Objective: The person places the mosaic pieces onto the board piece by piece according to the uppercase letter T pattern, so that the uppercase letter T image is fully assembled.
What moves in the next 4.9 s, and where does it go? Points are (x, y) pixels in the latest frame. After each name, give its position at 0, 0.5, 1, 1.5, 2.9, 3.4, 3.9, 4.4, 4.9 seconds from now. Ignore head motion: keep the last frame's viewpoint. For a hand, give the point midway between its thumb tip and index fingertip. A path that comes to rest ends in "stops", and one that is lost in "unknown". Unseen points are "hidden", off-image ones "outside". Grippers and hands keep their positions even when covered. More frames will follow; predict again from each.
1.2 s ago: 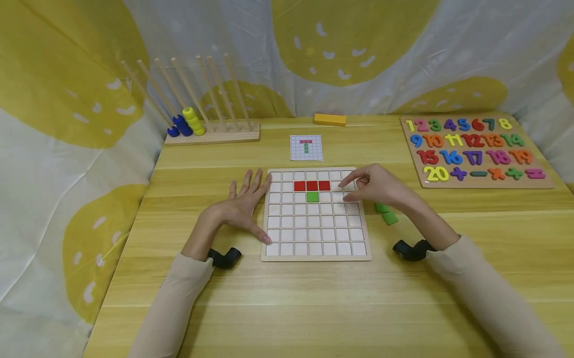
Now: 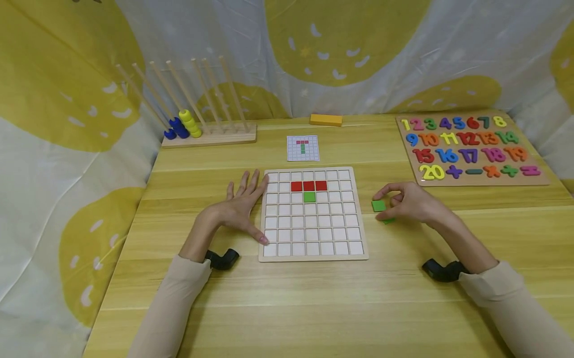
green square mosaic tile: (378, 206) (378, 206) (375, 201) (376, 200) (312, 209) stops
right hand: (370, 209) (370, 208) (367, 203) (370, 201) (307, 213) (308, 211) (307, 211) (308, 209) (348, 203)

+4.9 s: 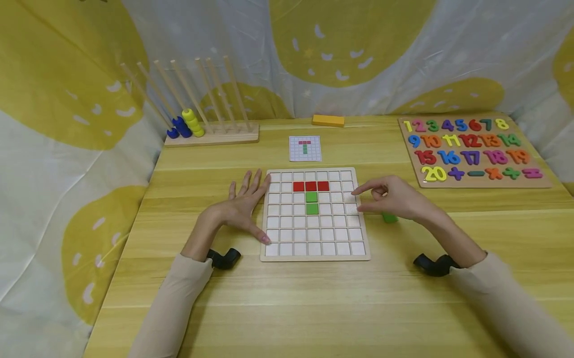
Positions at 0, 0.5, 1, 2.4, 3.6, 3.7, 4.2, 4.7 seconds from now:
green square mosaic tile: (389, 217) (389, 217) (389, 217) (386, 212) (313, 220) (313, 220) (313, 222) hidden
right hand: (350, 204) (379, 214) (385, 218) (381, 215) (308, 226) stops

